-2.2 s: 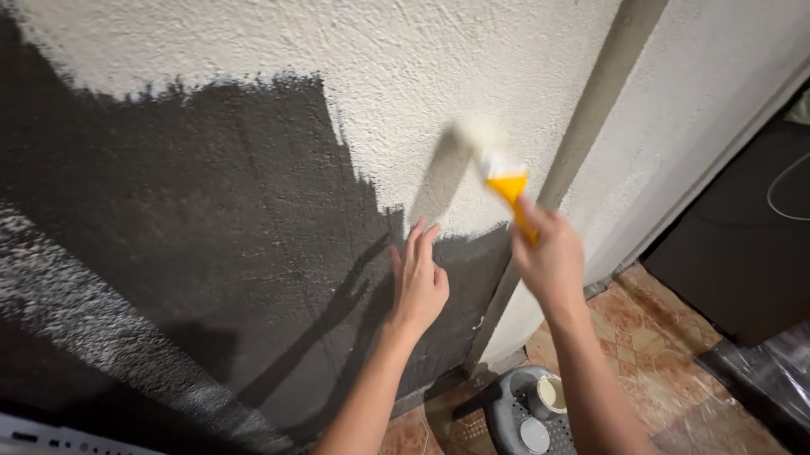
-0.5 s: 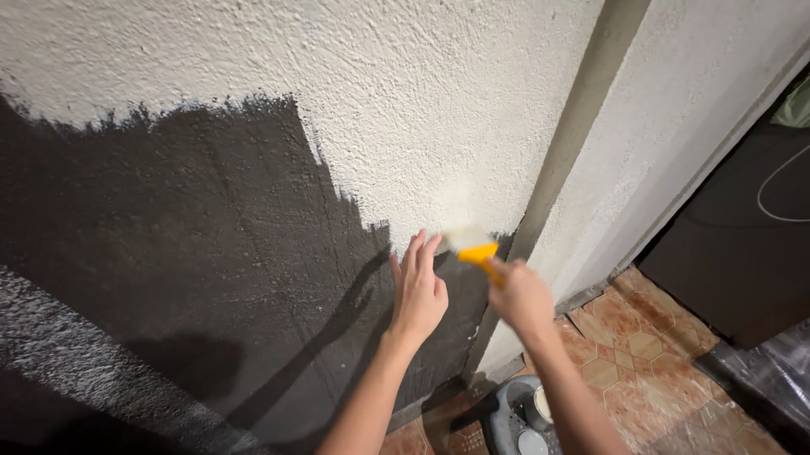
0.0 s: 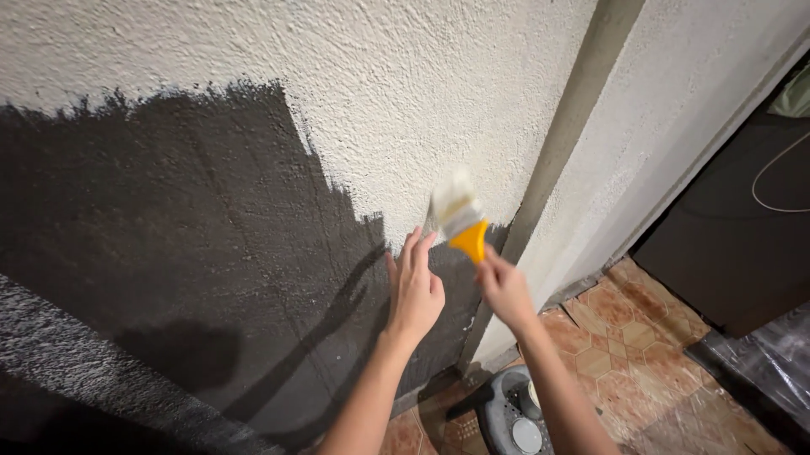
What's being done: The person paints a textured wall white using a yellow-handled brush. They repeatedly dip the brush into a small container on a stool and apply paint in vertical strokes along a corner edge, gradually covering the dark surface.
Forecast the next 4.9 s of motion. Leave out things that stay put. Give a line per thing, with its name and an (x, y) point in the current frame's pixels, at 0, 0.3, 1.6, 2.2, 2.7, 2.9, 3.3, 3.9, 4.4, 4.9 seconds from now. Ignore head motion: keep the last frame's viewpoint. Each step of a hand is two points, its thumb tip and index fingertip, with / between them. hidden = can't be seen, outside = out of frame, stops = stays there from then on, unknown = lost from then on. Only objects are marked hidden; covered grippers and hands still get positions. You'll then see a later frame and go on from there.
yellow-handled paintbrush: (467, 234) (478, 248) (413, 255) (415, 251) (403, 242) (405, 253) (401, 244) (414, 255) (384, 195) (397, 153)
left hand: (429, 274)/(431, 234) (429, 275)/(432, 236) (377, 287)/(370, 246) (376, 277)/(369, 233) (357, 255)/(351, 209) (356, 262)/(350, 215) (354, 262)/(346, 215) (364, 264)/(359, 215) (354, 262)/(345, 213) (347, 264)/(334, 215)
right hand: (485, 265)/(482, 245) (495, 271)/(494, 265) (435, 280)/(432, 255) (440, 270)/(433, 253) (428, 274)/(422, 261) (431, 273)/(425, 261) (425, 270)/(424, 254) (435, 280)/(434, 264) (413, 242)/(411, 238) (428, 205)/(430, 172)

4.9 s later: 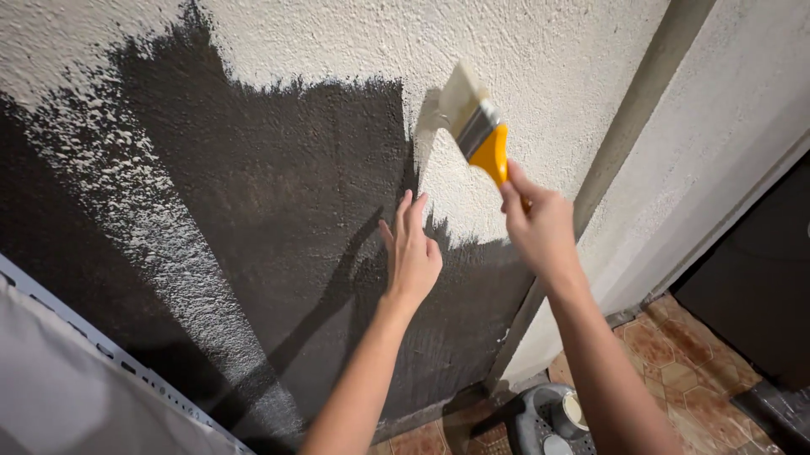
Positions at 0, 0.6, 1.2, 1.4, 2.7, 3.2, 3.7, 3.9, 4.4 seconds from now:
yellow-handled paintbrush: (486, 143) (481, 144) (479, 170) (464, 248) (489, 195) (497, 181) (474, 210) (526, 181) (510, 195)
left hand: (426, 238)/(422, 195) (429, 243)/(420, 197) (428, 245)/(416, 201) (431, 251)/(422, 205) (439, 228)/(432, 183) (441, 232)/(431, 191) (431, 243)/(418, 201) (432, 243)/(420, 202) (452, 239)/(445, 197)
right hand: (509, 186)/(511, 161) (506, 184)/(508, 160) (503, 212)/(500, 194) (485, 269)/(481, 258) (515, 232)/(509, 218) (526, 215)/(524, 194) (503, 238)/(497, 224) (532, 220)/(528, 204) (532, 223)/(521, 239)

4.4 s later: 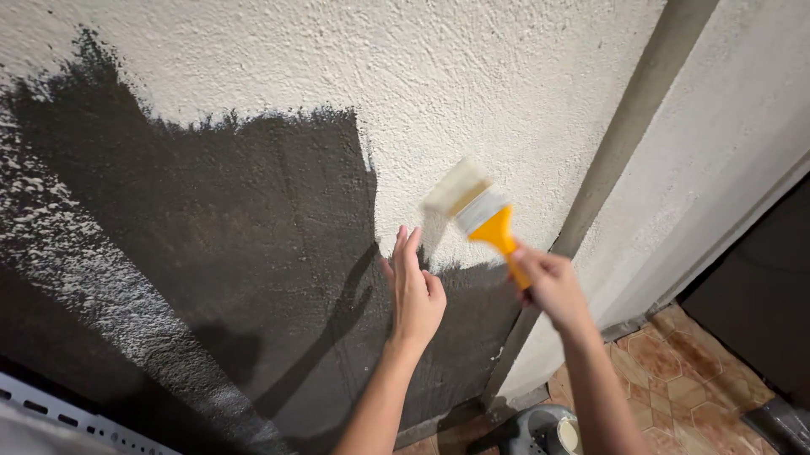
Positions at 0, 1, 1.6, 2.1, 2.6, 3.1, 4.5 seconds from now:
yellow-handled paintbrush: (489, 224) (504, 210) (445, 264) (482, 218) (476, 205) (477, 248) (421, 208)
left hand: (425, 273)/(415, 229) (433, 267)/(421, 223) (412, 276)/(400, 233) (416, 276)/(407, 232) (407, 280)/(398, 235) (414, 287)/(403, 243) (390, 280)/(378, 234)
right hand: (512, 255)/(501, 271) (532, 245)/(516, 258) (465, 301)/(459, 271) (500, 267)/(500, 237) (500, 255)/(499, 222) (493, 291)/(490, 272) (441, 253)/(444, 225)

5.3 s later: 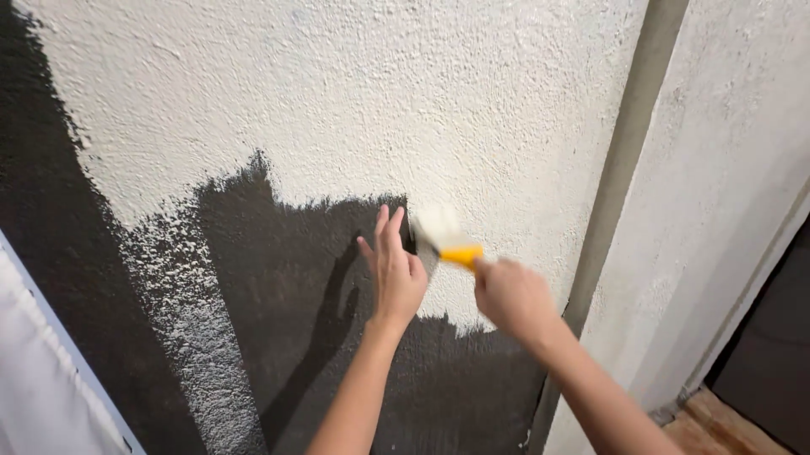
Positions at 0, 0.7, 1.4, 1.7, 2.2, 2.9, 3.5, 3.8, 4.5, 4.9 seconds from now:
yellow-handled paintbrush: (458, 252) (482, 258) (522, 221) (547, 152) (489, 195) (439, 214) (422, 266) (427, 247) (412, 299) (428, 254)
left hand: (408, 253)/(398, 209) (445, 246)/(438, 202) (488, 221)/(488, 175) (499, 221)/(500, 176) (464, 227)/(462, 181) (392, 229)/(358, 199) (373, 247)/(349, 223) (381, 267)/(361, 242) (366, 301)/(342, 275) (372, 300)/(349, 274)
right hand: (481, 272)/(486, 276) (511, 266)/(511, 272) (555, 236)/(552, 240) (575, 178)/(574, 175) (522, 207)/(534, 219) (468, 234)/(470, 236) (441, 275)/(460, 288) (451, 272)/(447, 261) (434, 322)/(426, 344) (448, 306)/(448, 272)

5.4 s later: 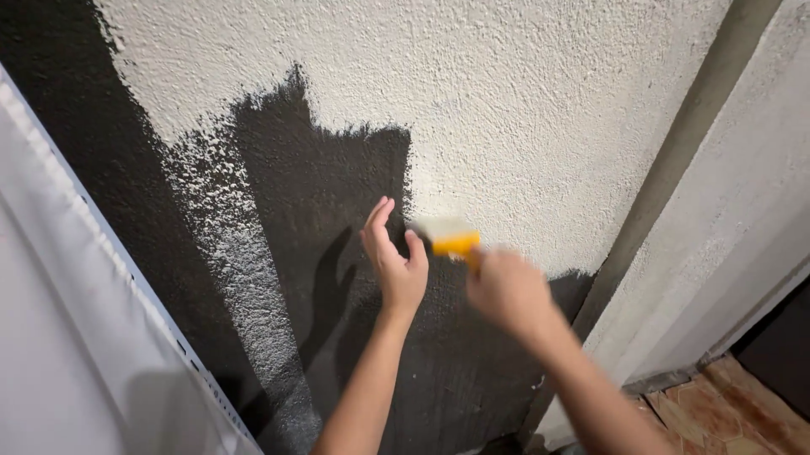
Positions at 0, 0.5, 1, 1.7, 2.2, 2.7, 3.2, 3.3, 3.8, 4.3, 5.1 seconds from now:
yellow-handled paintbrush: (454, 241) (462, 250) (463, 229) (459, 279) (458, 252) (468, 160) (472, 206) (478, 179) (469, 233) (461, 231) (461, 277)
right hand: (474, 267)/(476, 260) (484, 272)/(485, 263) (483, 261)/(485, 255) (479, 300)/(481, 294) (477, 283)/(481, 282) (491, 206)/(495, 174) (500, 244)/(500, 224) (509, 225)/(509, 195) (498, 268)/(494, 243) (484, 261)/(486, 254) (485, 297)/(483, 292)

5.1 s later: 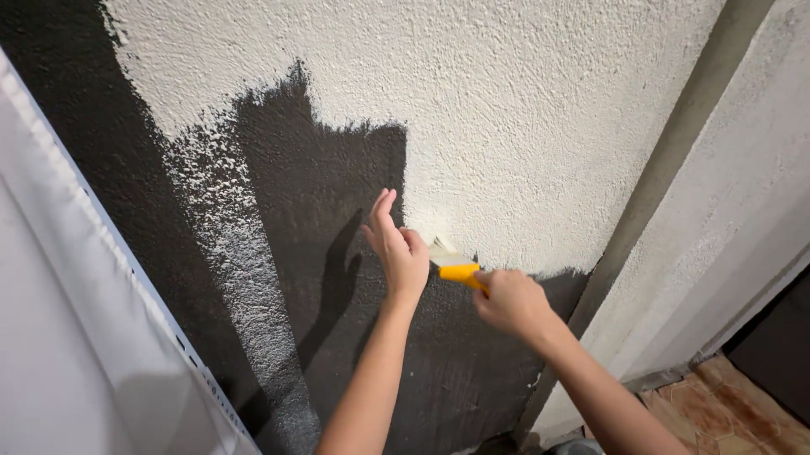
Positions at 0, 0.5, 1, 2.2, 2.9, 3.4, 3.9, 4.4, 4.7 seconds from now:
yellow-handled paintbrush: (457, 269) (449, 265) (479, 219) (527, 178) (528, 232) (581, 190) (605, 194) (601, 242) (612, 237)
left hand: (406, 228)/(391, 191) (410, 231)/(396, 194) (429, 230)/(419, 193) (476, 225)/(474, 187) (488, 254)/(491, 219) (513, 261)/(518, 228) (539, 255)/(546, 222) (555, 250)/(564, 221) (565, 244)/(572, 216)
right hand: (481, 289)/(479, 284) (474, 281)/(472, 283) (500, 255)/(500, 245) (547, 214)/(550, 204) (543, 268)/(545, 253) (597, 230)/(600, 212) (621, 237)/(620, 213) (625, 266)/(620, 254) (625, 267)/(624, 250)

